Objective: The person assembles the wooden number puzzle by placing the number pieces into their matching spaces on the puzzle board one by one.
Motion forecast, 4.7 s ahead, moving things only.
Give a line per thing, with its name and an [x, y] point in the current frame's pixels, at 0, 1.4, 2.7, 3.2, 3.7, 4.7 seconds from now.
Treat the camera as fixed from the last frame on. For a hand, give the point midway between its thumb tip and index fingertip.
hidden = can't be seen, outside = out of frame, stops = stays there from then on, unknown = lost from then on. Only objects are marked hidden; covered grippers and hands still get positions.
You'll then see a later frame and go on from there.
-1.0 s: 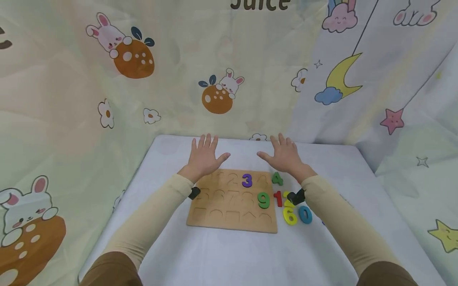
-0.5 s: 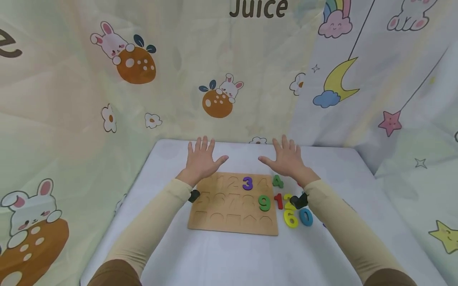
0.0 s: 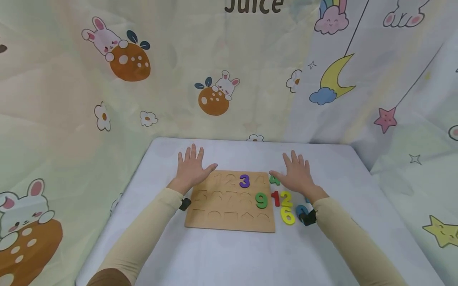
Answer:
red number 1 piece: [276, 198] [276, 196] [266, 190] [253, 187] [242, 182] [225, 180]
right hand: [280, 164] [277, 197] [266, 191] [253, 188] [242, 182] [224, 181]

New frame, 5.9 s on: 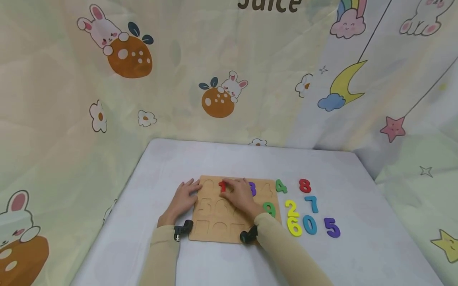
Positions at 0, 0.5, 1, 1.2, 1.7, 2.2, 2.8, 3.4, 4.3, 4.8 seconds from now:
right hand: [222, 188] [222, 188] [228, 184] [235, 182] [257, 182] [277, 183] [286, 187] [286, 190] [286, 189] [281, 189]

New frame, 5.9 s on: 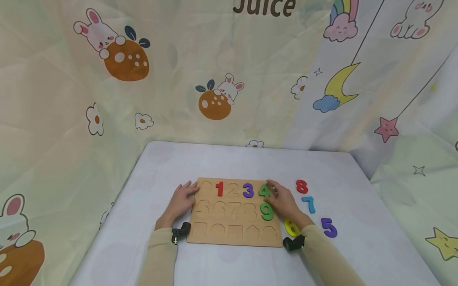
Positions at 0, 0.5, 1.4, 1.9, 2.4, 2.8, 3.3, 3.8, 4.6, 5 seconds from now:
red number 8 piece: [302, 186] [302, 186] [302, 186] [302, 186] [302, 187] [302, 186] [302, 186] [301, 185] [298, 187] [273, 188]
right hand: [267, 190] [267, 190] [288, 186] [303, 185] [305, 186] [305, 184] [306, 184] [306, 183] [302, 185] [275, 186]

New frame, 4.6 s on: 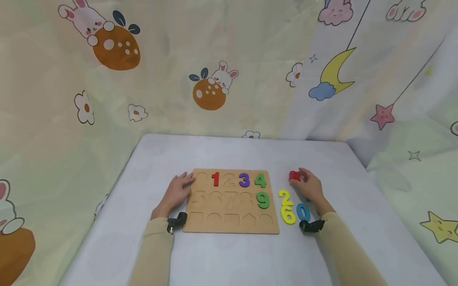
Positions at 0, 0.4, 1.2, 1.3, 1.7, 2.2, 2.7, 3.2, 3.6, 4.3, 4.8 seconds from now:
red number 8 piece: [294, 176] [268, 177] [257, 189] [256, 190] [251, 194] [247, 198] stops
right hand: [298, 174] [271, 176] [258, 189] [257, 189] [251, 194] [249, 197] [249, 197] [248, 198] [248, 197] [277, 186] [287, 192]

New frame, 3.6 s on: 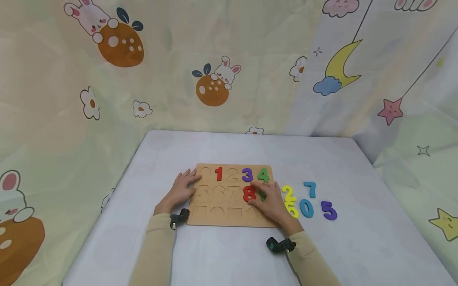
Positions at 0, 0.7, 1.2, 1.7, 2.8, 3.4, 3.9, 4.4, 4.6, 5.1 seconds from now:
yellow number 2 piece: [288, 193] [288, 193] [287, 192] [289, 192] [286, 187] [278, 182] [267, 179] [256, 179] [251, 180] [239, 180]
right hand: [251, 193] [280, 183] [290, 188] [288, 192] [287, 187] [280, 182] [267, 178] [256, 179] [251, 180] [239, 180]

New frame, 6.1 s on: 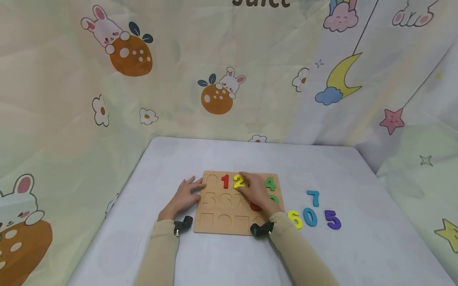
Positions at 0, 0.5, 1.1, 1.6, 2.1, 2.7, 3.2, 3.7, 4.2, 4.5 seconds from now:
blue number 7 piece: [314, 197] [314, 197] [314, 197] [314, 197] [314, 197] [314, 197] [311, 193] [308, 191] [306, 191] [302, 189]
right hand: [239, 181] [240, 180] [246, 182] [257, 188] [286, 181] [309, 183] [311, 191] [309, 192] [308, 191] [304, 189]

